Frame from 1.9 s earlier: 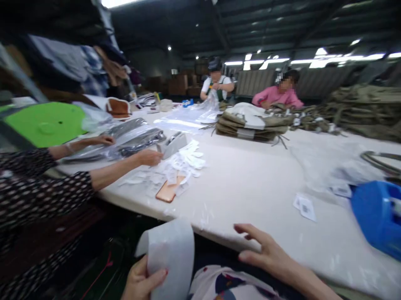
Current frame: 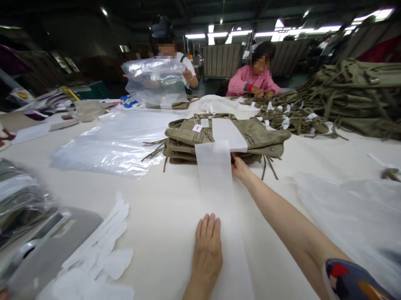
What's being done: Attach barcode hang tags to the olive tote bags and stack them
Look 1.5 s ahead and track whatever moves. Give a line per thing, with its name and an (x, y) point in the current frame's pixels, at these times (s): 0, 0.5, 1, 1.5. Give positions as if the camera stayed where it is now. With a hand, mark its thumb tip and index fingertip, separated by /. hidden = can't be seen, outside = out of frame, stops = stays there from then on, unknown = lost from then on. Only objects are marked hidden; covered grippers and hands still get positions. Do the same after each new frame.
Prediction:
long white wrapping strip: (224, 229) (234, 198) stops
left hand: (209, 239)/(219, 220) (209, 234)/(219, 218) (322, 216)/(296, 215) unknown
right hand: (228, 150)/(226, 152) (280, 177)/(282, 178) outside unknown

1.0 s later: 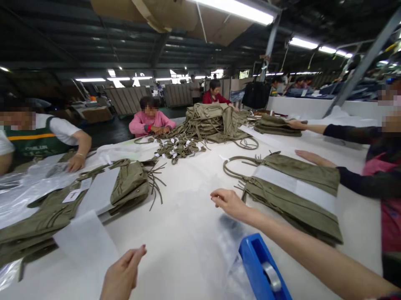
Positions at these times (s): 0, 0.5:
left hand: (144, 251)/(145, 255) (208, 210)/(228, 219)
right hand: (214, 199)/(210, 200) (240, 260)/(227, 244)

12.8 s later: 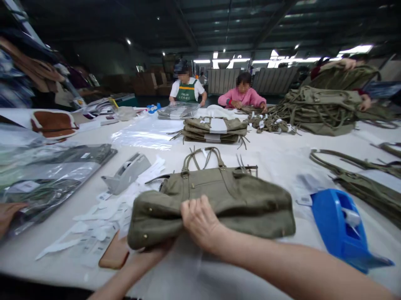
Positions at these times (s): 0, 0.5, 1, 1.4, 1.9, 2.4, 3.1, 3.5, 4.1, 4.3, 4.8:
long white wrapping strip: (187, 271) (199, 281) outside (216, 159) stops
olive tote bag: (212, 203) (212, 200) (219, 212) (217, 219) (218, 218) (218, 223) (215, 209) stops
right hand: (190, 215)/(188, 210) (190, 208)/(187, 201) (204, 261)/(199, 245) (223, 174)/(222, 171) (208, 166)/(206, 167) (221, 168)/(222, 166) (225, 164)/(223, 164) (227, 160)/(230, 161) (232, 154)/(233, 152) (227, 158)/(226, 153) (215, 151)/(218, 152)

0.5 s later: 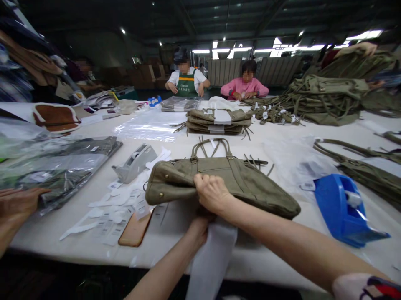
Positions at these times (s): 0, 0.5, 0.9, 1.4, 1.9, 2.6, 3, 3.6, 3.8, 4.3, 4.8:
long white wrapping strip: (213, 254) (218, 276) (221, 149) (221, 149) (221, 149) (221, 149) (221, 149) (221, 149) (221, 149) (219, 147) (228, 126)
olive tote bag: (221, 185) (226, 198) (225, 203) (226, 204) (225, 208) (222, 196) (222, 197) (223, 194) (224, 197) (224, 197) (227, 196)
left hand: (216, 217)/(216, 208) (212, 251)/(212, 241) (195, 245)/(206, 234) unknown
right hand: (202, 191)/(198, 185) (216, 238)/(211, 225) (230, 162)/(228, 160) (214, 155)/(211, 157) (227, 157)/(227, 156) (230, 154)/(228, 154) (232, 150)/(235, 151) (237, 143)/(238, 142) (232, 147)/(230, 143) (220, 142)/(223, 142) (229, 126)/(231, 124)

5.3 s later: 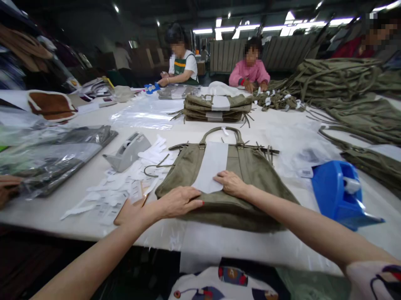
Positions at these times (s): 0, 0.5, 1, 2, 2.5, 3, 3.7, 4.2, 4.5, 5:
long white wrapping strip: (212, 165) (219, 164) (222, 161) (222, 161) (198, 235) (226, 257) (233, 250) stops
olive tote bag: (222, 182) (221, 176) (223, 177) (222, 177) (225, 172) (223, 182) (227, 170) (225, 174) stops
left hand: (201, 201)/(204, 194) (197, 205)/(201, 196) (182, 204)/(196, 196) (218, 205)/(223, 195) (221, 182)/(235, 175) (218, 219)/(228, 212) (213, 190)/(209, 187) (212, 200)/(211, 196) (213, 205)/(212, 208) (215, 208)/(219, 204)
right hand: (222, 181)/(214, 181) (231, 185)/(227, 178) (266, 216)/(246, 202) (244, 233)/(231, 222) (216, 251)/(203, 237) (251, 260)/(234, 247) (247, 190)/(247, 187) (246, 199)/(244, 200) (245, 203)/(245, 205) (240, 203)/(238, 204)

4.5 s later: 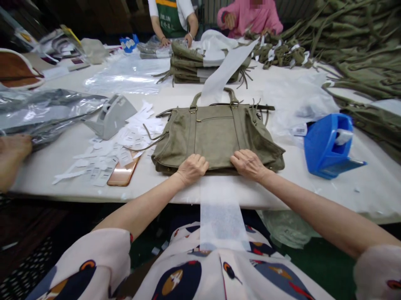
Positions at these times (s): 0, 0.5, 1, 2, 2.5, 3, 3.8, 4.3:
long white wrapping strip: (220, 196) (220, 196) (220, 196) (220, 196) (205, 62) (212, 12) (216, 129) (218, 135)
left hand: (203, 165)/(202, 168) (204, 167)/(209, 164) (212, 177)/(215, 165) (224, 172)/(231, 165) unknown
right hand: (234, 161)/(235, 164) (230, 162)/(228, 164) (227, 176)/(221, 166) (220, 101)/(220, 98) (212, 71)/(216, 70) (227, 41)/(230, 38) (231, 150)/(220, 148) (235, 172)/(225, 161)

